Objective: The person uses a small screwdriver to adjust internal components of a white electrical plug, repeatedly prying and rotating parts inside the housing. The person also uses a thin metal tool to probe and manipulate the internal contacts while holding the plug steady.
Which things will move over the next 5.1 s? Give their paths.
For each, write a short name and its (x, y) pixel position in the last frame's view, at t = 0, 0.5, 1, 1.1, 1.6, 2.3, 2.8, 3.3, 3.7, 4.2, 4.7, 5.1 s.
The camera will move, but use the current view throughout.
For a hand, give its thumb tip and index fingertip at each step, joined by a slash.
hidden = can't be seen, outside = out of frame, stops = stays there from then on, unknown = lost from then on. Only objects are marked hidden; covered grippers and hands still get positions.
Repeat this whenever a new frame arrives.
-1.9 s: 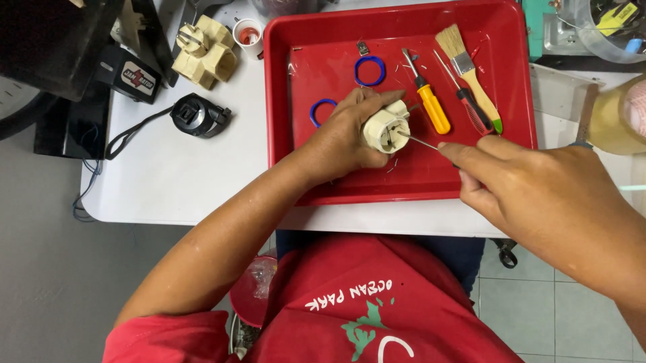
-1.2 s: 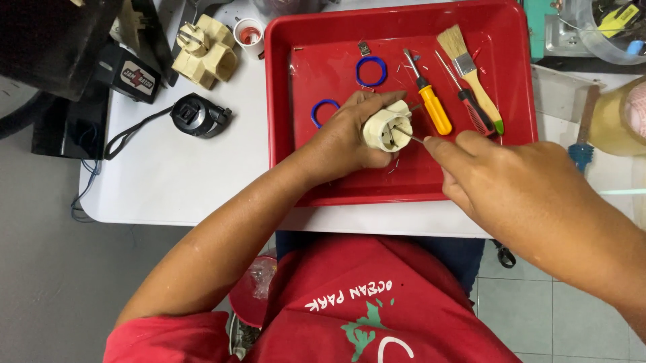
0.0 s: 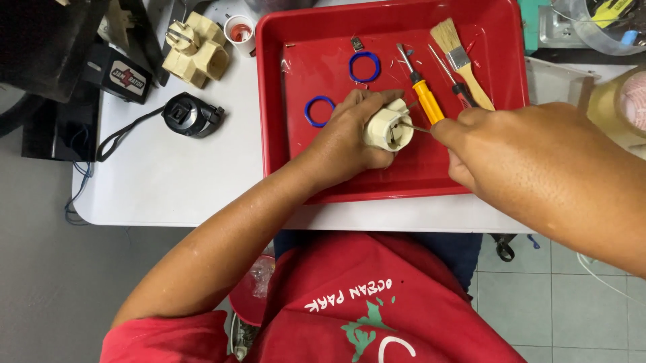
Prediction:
white multi-socket plug adapter: (390, 127) (389, 125) (384, 131) (384, 137) (385, 147) (383, 147) (381, 142) (383, 145) (383, 143) (382, 135) (386, 138) (392, 136)
screwdriver with black and red handle: (432, 133) (431, 144) (454, 135) (489, 110) (456, 167) (437, 160) (439, 154) (438, 160) (437, 158) (432, 160) (444, 153) (511, 137)
left hand: (390, 160)/(402, 94) (391, 158)/(400, 91) (387, 166)/(402, 99) (390, 169)/(410, 107) (368, 179)/(393, 135) (380, 176)/(394, 130) (382, 169)/(398, 117) (389, 170)/(405, 122) (393, 165)/(402, 120) (396, 157)/(397, 113) (396, 161)/(400, 113) (396, 161)/(401, 109)
right hand: (461, 163)/(459, 149) (450, 182)/(439, 140) (493, 162)/(465, 122) (535, 129)/(493, 100) (478, 191)/(465, 164) (466, 181)/(438, 151) (468, 175)/(435, 146) (473, 177)/(439, 158) (469, 184)/(438, 152) (458, 183)/(431, 152) (476, 172)/(446, 148) (512, 156)/(511, 131)

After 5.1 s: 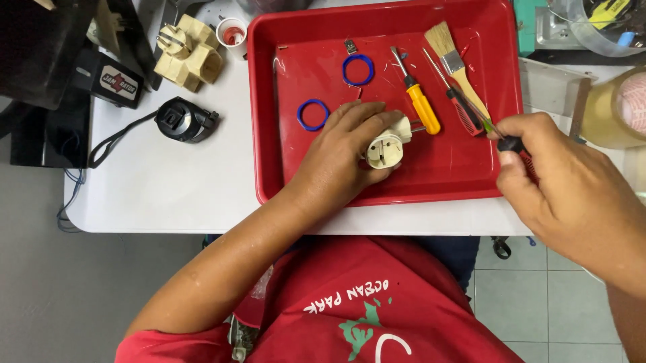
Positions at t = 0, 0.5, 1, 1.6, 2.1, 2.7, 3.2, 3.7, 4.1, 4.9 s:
white multi-socket plug adapter: (388, 141) (389, 146) (396, 148) (406, 158) (410, 160) (414, 143) (387, 137) (390, 142) (388, 137) (389, 145)
screwdriver with black and red handle: (507, 142) (454, 153) (472, 141) (458, 170) (461, 175) (477, 141) (449, 128) (437, 123) (448, 122) (450, 130)
left hand: (392, 166)/(397, 114) (394, 167)/(397, 120) (406, 175)/(414, 121) (398, 176)/(409, 127) (403, 183)/(409, 134) (417, 209)/(387, 100) (400, 162)/(380, 107) (410, 184)/(371, 119) (406, 172)/(376, 114) (407, 173)/(357, 94)
right hand: (508, 162)/(507, 136) (434, 165)/(428, 143) (439, 144)/(448, 110) (409, 180)/(416, 132) (420, 180)/(418, 137) (436, 160)/(429, 116) (420, 134)/(411, 102) (416, 136)/(405, 124) (428, 118)/(407, 106) (424, 129)/(412, 108)

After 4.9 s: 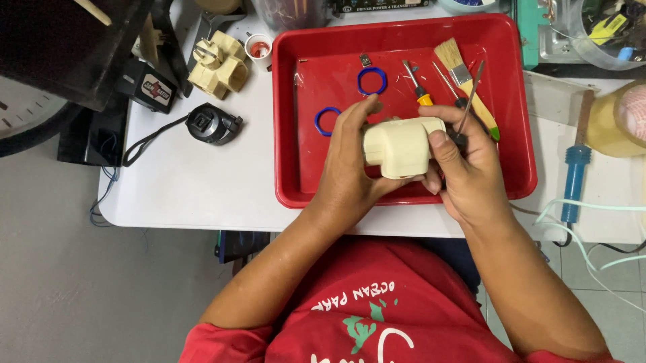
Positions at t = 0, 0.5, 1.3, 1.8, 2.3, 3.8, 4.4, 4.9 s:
white multi-socket plug adapter: (402, 146) (408, 151) (379, 145) (382, 146) (386, 149) stops
screwdriver with black and red handle: (459, 133) (452, 131) (457, 164) (449, 172) (423, 161) (435, 168) (428, 163) (427, 158)
left hand: (418, 173)/(373, 99) (416, 199)/(401, 110) (386, 170)/(368, 116) (390, 166)/(372, 122) (395, 163)/(377, 119) (392, 174)/(376, 119) (393, 169)/(377, 120) (394, 168)/(381, 122)
right hand: (435, 132)/(423, 114) (445, 122)/(413, 114) (456, 182)/(442, 144) (457, 190)/(439, 159) (446, 187)/(427, 156) (456, 198)/(440, 162) (449, 189)/(433, 160) (450, 180)/(428, 160)

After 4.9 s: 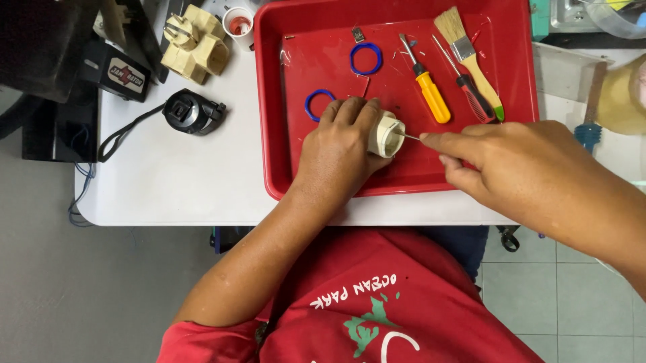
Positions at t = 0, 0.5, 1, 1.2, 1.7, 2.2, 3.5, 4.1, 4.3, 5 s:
white multi-socket plug adapter: (386, 135) (383, 133) (385, 132) (383, 129) (382, 129) (383, 128) (400, 144) stops
screwdriver with black and red handle: (428, 141) (425, 144) (416, 144) (415, 145) (415, 147) (418, 146) (482, 174) (469, 189) (447, 180) (439, 176)
left hand: (392, 153)/(377, 103) (393, 152)/(378, 103) (392, 156)/(378, 100) (393, 156)/(376, 101) (390, 154)/(373, 98) (396, 154)/(378, 101) (417, 178)/(420, 116) (417, 171)/(419, 115) (411, 163)/(417, 116) (403, 159)/(413, 114)
right hand: (452, 164)/(428, 143) (449, 164)/(421, 141) (436, 174)/(421, 138) (432, 176)/(418, 138) (429, 181)/(415, 144) (436, 178)/(418, 140) (490, 191)/(476, 159) (467, 201)/(456, 171) (453, 200)/(443, 169) (446, 196)/(434, 165)

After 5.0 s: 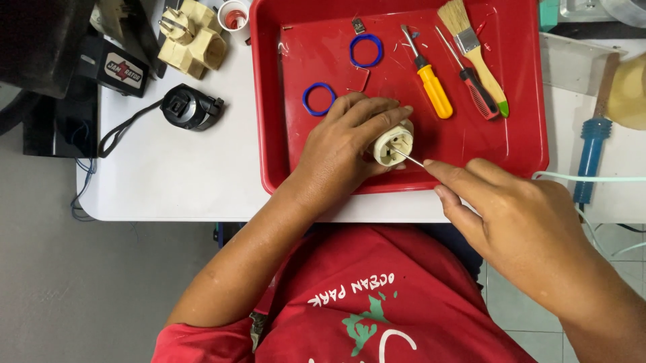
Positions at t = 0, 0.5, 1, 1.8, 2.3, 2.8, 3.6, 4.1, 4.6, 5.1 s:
white multi-socket plug adapter: (393, 142) (391, 142) (390, 140) (381, 133) (369, 142) (372, 143) (388, 120) (382, 123) stops
screwdriver with black and red handle: (434, 172) (440, 166) (416, 157) (434, 163) (397, 169) (390, 165) (411, 144) (400, 145) (395, 143) (395, 147)
left hand: (400, 154)/(408, 108) (399, 146)/(403, 107) (400, 145)/(402, 106) (398, 159)/(378, 110) (378, 173)/(377, 108) (382, 173)/(382, 108) (396, 156)/(390, 86) (392, 159)/(391, 88) (393, 159)/(392, 90) (395, 153)/(394, 85)
right hand: (441, 193)/(429, 161) (438, 178)/(420, 154) (434, 183)/(417, 152) (434, 175)/(415, 146) (412, 195)/(396, 164) (405, 186)/(387, 159) (434, 170)/(408, 138) (423, 170)/(400, 140) (416, 161)/(396, 143) (407, 163)/(412, 156)

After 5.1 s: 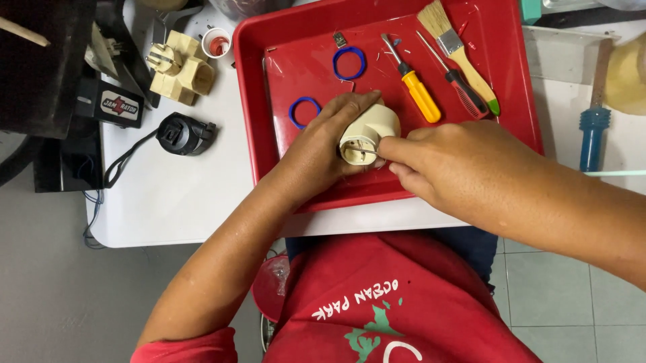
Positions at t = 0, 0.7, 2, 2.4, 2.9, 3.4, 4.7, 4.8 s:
screwdriver with black and red handle: (385, 155) (395, 161) (404, 166) (382, 154) (396, 161) (394, 156) (404, 151) (404, 150)
right hand: (398, 171)/(402, 163) (394, 172)/(396, 170) (396, 174)/(385, 167) (404, 175)/(398, 155) (399, 174)/(392, 167) (406, 174)/(398, 160) (425, 169)/(403, 144) (427, 168)/(405, 145)

